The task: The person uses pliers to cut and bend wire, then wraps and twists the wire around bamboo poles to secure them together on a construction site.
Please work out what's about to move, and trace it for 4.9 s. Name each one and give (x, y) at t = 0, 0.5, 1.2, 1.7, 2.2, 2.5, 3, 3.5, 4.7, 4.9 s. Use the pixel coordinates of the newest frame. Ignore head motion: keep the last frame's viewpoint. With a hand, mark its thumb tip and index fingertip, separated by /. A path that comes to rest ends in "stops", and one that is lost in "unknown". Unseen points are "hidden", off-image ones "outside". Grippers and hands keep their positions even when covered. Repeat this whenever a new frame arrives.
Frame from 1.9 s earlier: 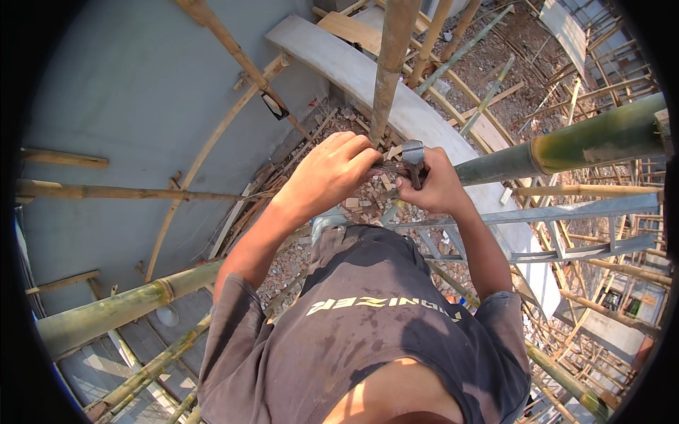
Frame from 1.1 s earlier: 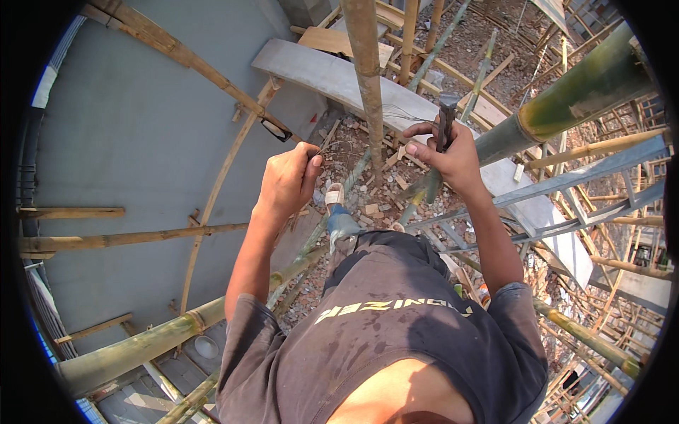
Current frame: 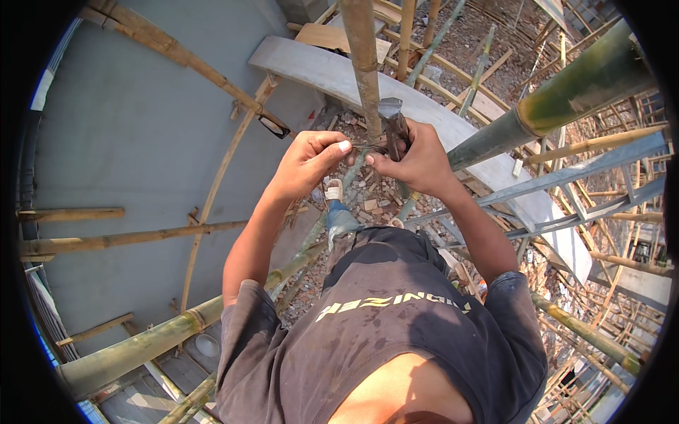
hammer with green handle: (395, 129) (410, 125) (463, 99) (451, 98) (459, 123) (432, 118) (392, 118) (390, 107) (478, 115) (466, 130)
bundle of tie wire: (355, 147) (341, 126) (259, 125) (165, 147) (178, 155) (247, 142) (345, 141) (264, 112) (163, 175) (177, 209)
thin strands of tie wire: hidden hidden (421, 134) (396, 102) (412, 115) (397, 115) hidden hidden (430, 122) (419, 145)
left hand: (346, 142)/(348, 158) (325, 123)/(334, 142) (248, 111)/(258, 125) (147, 135)/(158, 123) (167, 147)/(178, 134) (235, 141)/(256, 136) (338, 143)/(357, 144) (242, 110)/(265, 120) (153, 177)/(165, 154) (173, 209)/(179, 194)
right hand: (370, 160)/(385, 146) (374, 142)/(382, 129) (426, 96)/(434, 99) (420, 99)/(445, 113) (434, 109)/(449, 122) (398, 116)/(421, 117) (352, 133)/(370, 111) (368, 127)/(375, 110) (451, 105)/(469, 104) (448, 117)/(458, 115)

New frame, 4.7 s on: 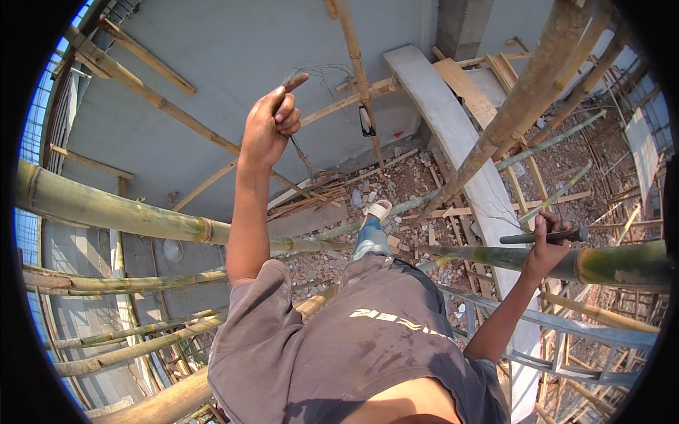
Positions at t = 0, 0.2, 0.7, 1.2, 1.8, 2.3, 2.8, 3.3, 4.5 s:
hammer with green handle: (550, 236) (532, 241) (520, 233) (509, 217) (503, 223) (500, 207) (501, 209) (494, 205) (498, 241)
bundle of tie wire: (291, 95) (279, 132) (248, 175) (202, 184) (74, 146) (88, 367) (155, 410) hidden (362, 196)
thin strands of tie wire: (515, 217) (492, 228) (483, 232) (491, 211) (499, 187) hidden hidden hidden (491, 202)
left hand: (281, 89)/(305, 80) (275, 129)/(291, 121) (250, 189)/(259, 169) (203, 206)/(212, 180) (69, 214)/(75, 126) (155, 423)/(92, 371) unknown
right hand: (537, 216)/(549, 224) (527, 222)/(534, 225) (520, 214)/(520, 216) (497, 208)/(508, 206) (489, 213)/(495, 216) (484, 202)/(491, 197) (490, 197)/(496, 196) (479, 196)/(486, 195) (482, 228)/(485, 231)

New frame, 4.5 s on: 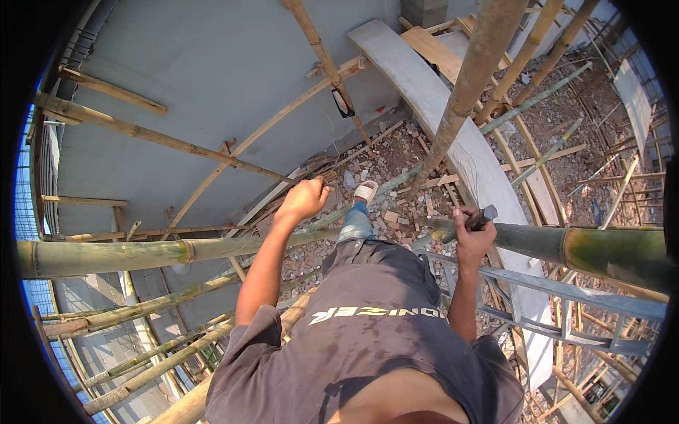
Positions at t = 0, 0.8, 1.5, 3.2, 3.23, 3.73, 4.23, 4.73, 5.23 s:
hammer with green handle: (476, 222) (426, 220) (432, 205) (455, 180) (456, 179) (443, 190) (457, 229) (480, 253) (484, 302)
bundle of tie wire: (329, 191) (392, 203) (373, 175) (177, 266) (173, 267) (156, 278) (277, 168) (384, 151) (559, 266)
left hand: (325, 187)/(318, 189) (395, 207)/(386, 205) (355, 167)/(359, 190) (160, 259)/(170, 256) (158, 261)/(168, 258) (132, 276)/(145, 281) (268, 149)/(264, 170) (380, 133)/(378, 154) (570, 256)/(556, 250)
right hand: (456, 210)/(461, 212) (405, 217)/(419, 214) (400, 196)/(415, 212) (438, 170)/(443, 172) (439, 170)/(444, 173) (420, 183)/(427, 181) (439, 219)/(445, 217) (465, 243)/(469, 245) (479, 289)/(484, 293)

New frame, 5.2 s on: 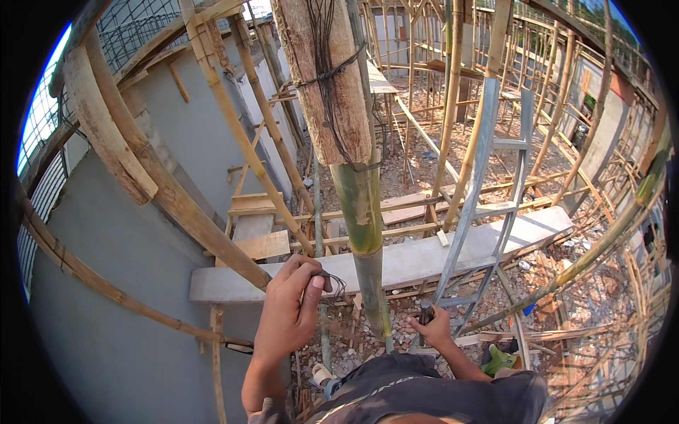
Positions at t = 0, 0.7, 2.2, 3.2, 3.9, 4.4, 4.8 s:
hammer with green handle: (425, 316) (491, 320) (485, 321) (475, 320) (472, 315) (472, 314) (472, 323)
bundle of tie wire: (330, 283) (379, 228) (451, 178) (385, 146) (373, 196) (377, 189) (431, 178)
left hand: (318, 275)/(321, 282) (334, 196)/(373, 208) (442, 121)/(403, 140) (390, 88)/(354, 95) (362, 150)/(330, 162) (384, 144)/(336, 158) (360, 229)/(332, 252)
right hand: (409, 320)/(418, 314) (480, 315)/(485, 316) (470, 320)/(480, 323) (462, 319)/(470, 321) (459, 316)/(467, 317) (460, 315)/(467, 316) (461, 320)/(467, 321)

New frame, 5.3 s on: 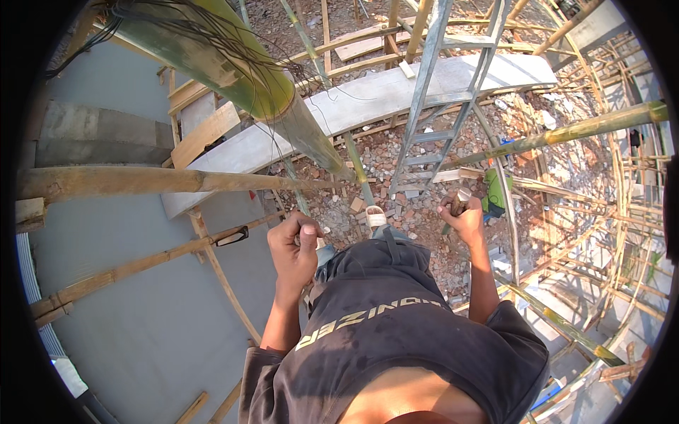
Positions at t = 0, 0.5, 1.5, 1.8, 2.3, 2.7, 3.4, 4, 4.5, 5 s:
hammer with green handle: (457, 206) (445, 225) (313, 235) (290, 229) (283, 221) (296, 212) (252, 233) (237, 253) (235, 255) (238, 249)
thin strands of tie wire: hidden hidden (304, 235) (286, 233) (273, 230) (263, 230) (224, 251) (223, 263) (210, 256) (196, 251)
left hand: (314, 223)/(316, 236) (390, 304)/(398, 297) (302, 241)/(303, 235) (286, 240)/(288, 239) (266, 236)/(269, 236) (234, 242)/(239, 244) (209, 266)/(209, 273) (215, 269)/(222, 268) (193, 262)/(197, 261) (164, 247)/(155, 240)
right hand: (439, 210)/(445, 208) (432, 231)/(441, 225) (307, 248)/(311, 235) (282, 244)/(291, 232) (276, 235)/(281, 223) (290, 220)/(289, 207) (243, 239)/(241, 224) (227, 263)/(234, 254) (226, 265)/(229, 251) (234, 254)/(235, 244)

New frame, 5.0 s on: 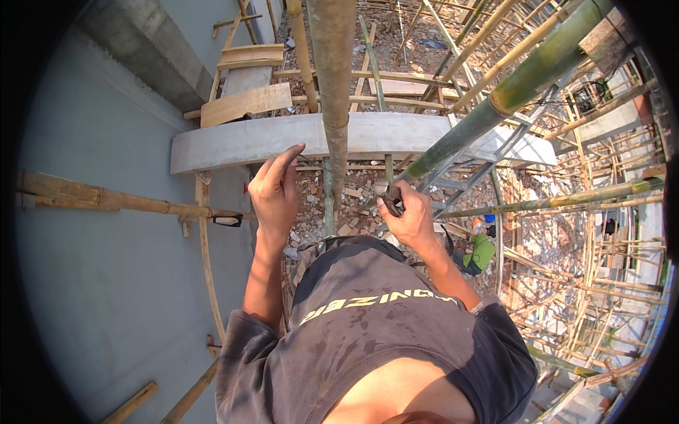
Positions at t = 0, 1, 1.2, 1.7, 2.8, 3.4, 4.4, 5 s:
hammer with green handle: (392, 198) (406, 242) (406, 244) (417, 256) (414, 221) (416, 229) (413, 225) (417, 249)
thin strands of tie wire: (345, 182) (357, 228) (359, 240) (363, 241) (363, 238) (361, 242) (352, 225) (310, 206)
left hand: (293, 160)/(298, 143) (321, 215)/(318, 211) (323, 238)/(317, 235) (329, 230)/(322, 227) (326, 247)/(328, 245) (328, 253)/(331, 249) (317, 229)/(317, 224) (354, 223)/(372, 212)
right hand: (380, 203)/(391, 192) (405, 255)/(412, 241) (407, 258)/(413, 244) (406, 262)/(413, 251) (399, 235)/(404, 230) (403, 236)/(414, 230) (403, 228)/(412, 226) (397, 224)/(402, 230)

